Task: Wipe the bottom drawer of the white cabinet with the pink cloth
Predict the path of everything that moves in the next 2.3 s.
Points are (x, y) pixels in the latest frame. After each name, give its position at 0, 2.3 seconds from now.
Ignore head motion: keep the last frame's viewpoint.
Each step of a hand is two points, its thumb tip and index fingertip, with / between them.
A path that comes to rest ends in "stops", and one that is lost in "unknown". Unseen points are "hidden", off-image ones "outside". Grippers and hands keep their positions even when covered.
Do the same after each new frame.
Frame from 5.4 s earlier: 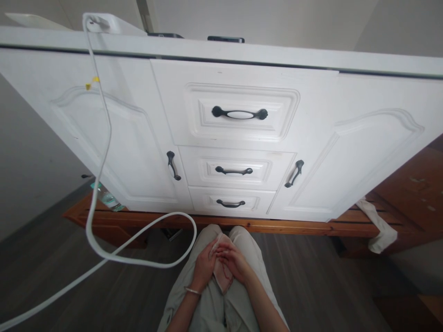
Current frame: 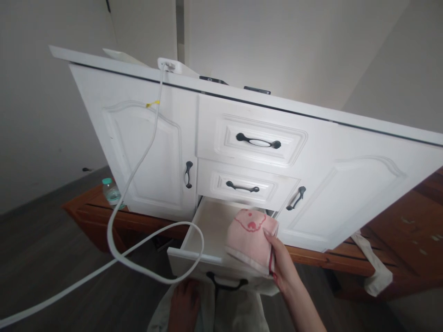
left hand: (195, 295)/(199, 285) (203, 288)/(196, 283)

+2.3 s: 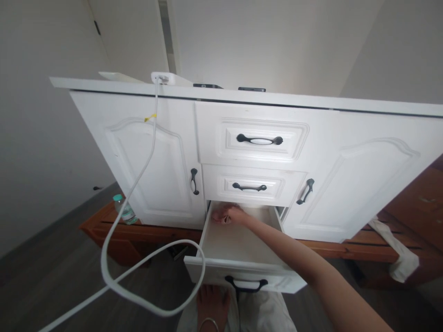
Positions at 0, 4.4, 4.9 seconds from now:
pink cloth: hidden (242, 257) (250, 245)

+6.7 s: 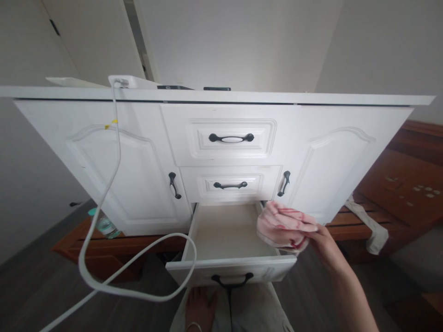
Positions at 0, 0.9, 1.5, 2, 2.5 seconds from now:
pink cloth: (282, 227) (260, 267) (246, 291) (243, 287) (266, 229)
white drawer with black handle: (232, 275) (234, 263) (230, 220) (230, 217) (230, 216)
left hand: (212, 296)/(205, 286) (236, 275)/(241, 269) (234, 228)/(237, 224) (233, 223)/(236, 219) (208, 287)/(211, 272)

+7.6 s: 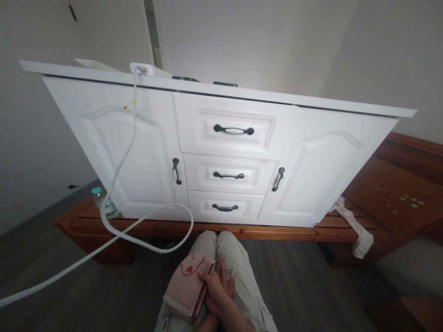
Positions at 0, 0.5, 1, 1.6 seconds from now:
pink cloth: (188, 286) (187, 285) (207, 281) (230, 278)

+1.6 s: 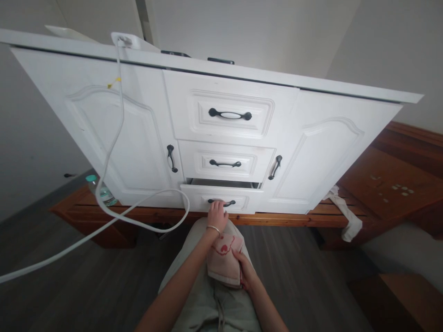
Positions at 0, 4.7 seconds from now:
pink cloth: (226, 259) (194, 200)
white drawer with black handle: (221, 201) (221, 241)
left hand: (225, 212)/(227, 205) (212, 256)/(217, 254)
right hand: (233, 250)/(225, 248) (199, 199)/(192, 199)

